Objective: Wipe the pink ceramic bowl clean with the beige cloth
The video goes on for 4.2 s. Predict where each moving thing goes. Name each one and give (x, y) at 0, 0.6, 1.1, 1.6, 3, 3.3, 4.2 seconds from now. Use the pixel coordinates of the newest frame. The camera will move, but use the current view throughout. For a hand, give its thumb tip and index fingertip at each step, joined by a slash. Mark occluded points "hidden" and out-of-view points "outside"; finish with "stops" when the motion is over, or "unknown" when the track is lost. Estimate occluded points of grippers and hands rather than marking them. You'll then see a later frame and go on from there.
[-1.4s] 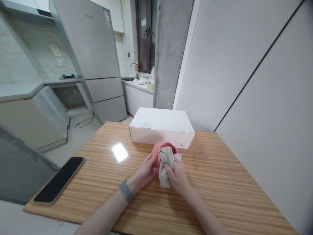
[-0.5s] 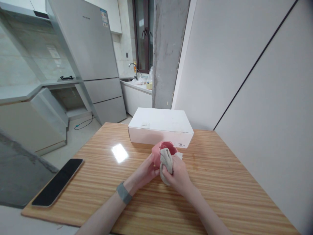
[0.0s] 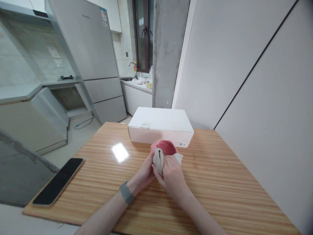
pink ceramic bowl: (164, 151) (162, 153) (163, 152) (160, 153) (145, 154) (154, 150) (159, 150)
beige cloth: (160, 161) (159, 166) (162, 163) (156, 166) (156, 161) (158, 162) (160, 161)
left hand: (154, 152)/(163, 150) (151, 150)/(158, 156) (155, 154)/(162, 153) (149, 150)/(158, 155) (148, 145)/(158, 145) (148, 146)/(157, 146) (152, 151)/(161, 152)
right hand: (154, 166)/(156, 163) (158, 175)/(154, 172) (159, 169)/(156, 166) (154, 176)/(152, 173) (163, 177)/(153, 157) (152, 178)/(151, 162) (154, 169)/(154, 168)

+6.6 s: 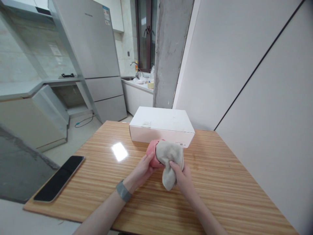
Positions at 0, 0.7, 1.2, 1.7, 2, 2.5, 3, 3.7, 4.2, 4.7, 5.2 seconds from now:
pink ceramic bowl: (155, 153) (154, 148) (156, 151) (155, 153) (158, 152) (159, 154) (156, 156) (156, 157) (157, 158) (160, 157) (157, 160)
beige cloth: (169, 161) (173, 156) (170, 157) (164, 161) (167, 162) (162, 170) (165, 164) (164, 171) (164, 171) (165, 176) (161, 181)
left hand: (155, 151)/(162, 148) (149, 145)/(155, 141) (157, 153)/(161, 147) (150, 150)/(158, 150) (157, 157)/(166, 153) (151, 151)/(162, 155) (149, 150)/(160, 155) unknown
right hand: (170, 160)/(169, 165) (173, 156)/(168, 155) (158, 168)/(158, 154) (156, 172)/(151, 170) (160, 169)/(154, 167) (157, 170)/(154, 176) (157, 178)/(151, 174) (160, 171)/(156, 176) (161, 178)/(158, 182) (163, 170)/(161, 178) (161, 179)/(160, 186)

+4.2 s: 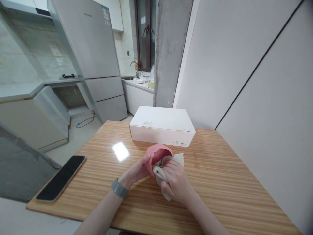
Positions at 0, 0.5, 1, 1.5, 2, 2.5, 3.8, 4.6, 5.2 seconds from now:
pink ceramic bowl: (157, 157) (161, 156) (157, 159) (156, 162) (155, 163) (155, 157) (159, 156) (162, 158) (157, 154)
beige cloth: (164, 170) (166, 175) (162, 180) (169, 182) (166, 177) (183, 155) (176, 158) (178, 157) (174, 158)
left hand: (152, 155)/(164, 156) (157, 157)/(169, 157) (150, 153)/(163, 158) (149, 150)/(162, 160) (148, 149)/(163, 166) (147, 145)/(165, 148) (149, 148)/(159, 146) (153, 155)/(161, 149) (161, 162)/(149, 144)
right hand: (161, 177)/(158, 181) (164, 168)/(162, 177) (162, 177)/(161, 185) (171, 172)/(159, 173) (169, 179)/(158, 173) (194, 147)/(184, 145) (176, 153)/(172, 151) (178, 152)/(174, 150) (176, 153)/(172, 150)

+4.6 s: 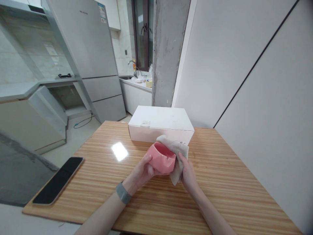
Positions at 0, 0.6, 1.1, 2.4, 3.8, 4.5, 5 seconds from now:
pink ceramic bowl: (161, 158) (157, 153) (160, 154) (159, 151) (157, 152) (161, 155) (158, 152)
left hand: (152, 155)/(161, 149) (161, 162)/(148, 143) (154, 152)/(152, 141) (155, 152)/(149, 139) (164, 164)/(147, 140) (154, 158)/(156, 145) (162, 163)/(148, 141)

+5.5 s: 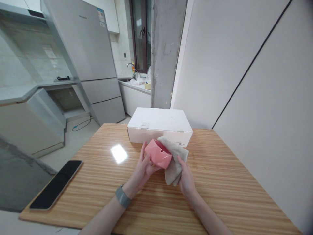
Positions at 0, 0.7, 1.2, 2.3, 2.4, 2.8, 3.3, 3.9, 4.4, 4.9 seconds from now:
left hand: (149, 152)/(150, 143) (161, 166)/(149, 146) (155, 157)/(147, 143) (163, 170)/(150, 147) (163, 169)/(150, 146) (161, 164)/(147, 143) (146, 150)/(149, 143) (157, 164)/(149, 146) (142, 150)/(151, 146) (147, 153)/(158, 149)

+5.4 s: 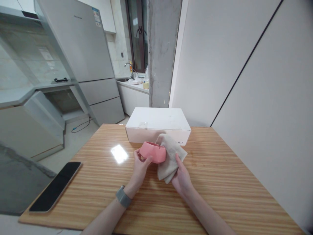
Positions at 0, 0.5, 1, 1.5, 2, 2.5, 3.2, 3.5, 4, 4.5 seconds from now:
pink ceramic bowl: (153, 153) (158, 156) (158, 156) (157, 154) (159, 156) (155, 154) (158, 157) (157, 157) (153, 154) (160, 157)
beige cloth: (171, 157) (175, 158) (174, 157) (173, 156) (175, 156) (172, 157) (175, 155) (174, 156) (170, 157) (177, 154)
left hand: (151, 155)/(143, 150) (150, 157)/(152, 147) (158, 163)/(149, 145) (148, 153)/(147, 143) (154, 159)/(153, 146) (159, 161)/(147, 144) (153, 164)/(151, 144) (155, 164)/(152, 144) (156, 159)/(145, 144) (157, 166)/(151, 143)

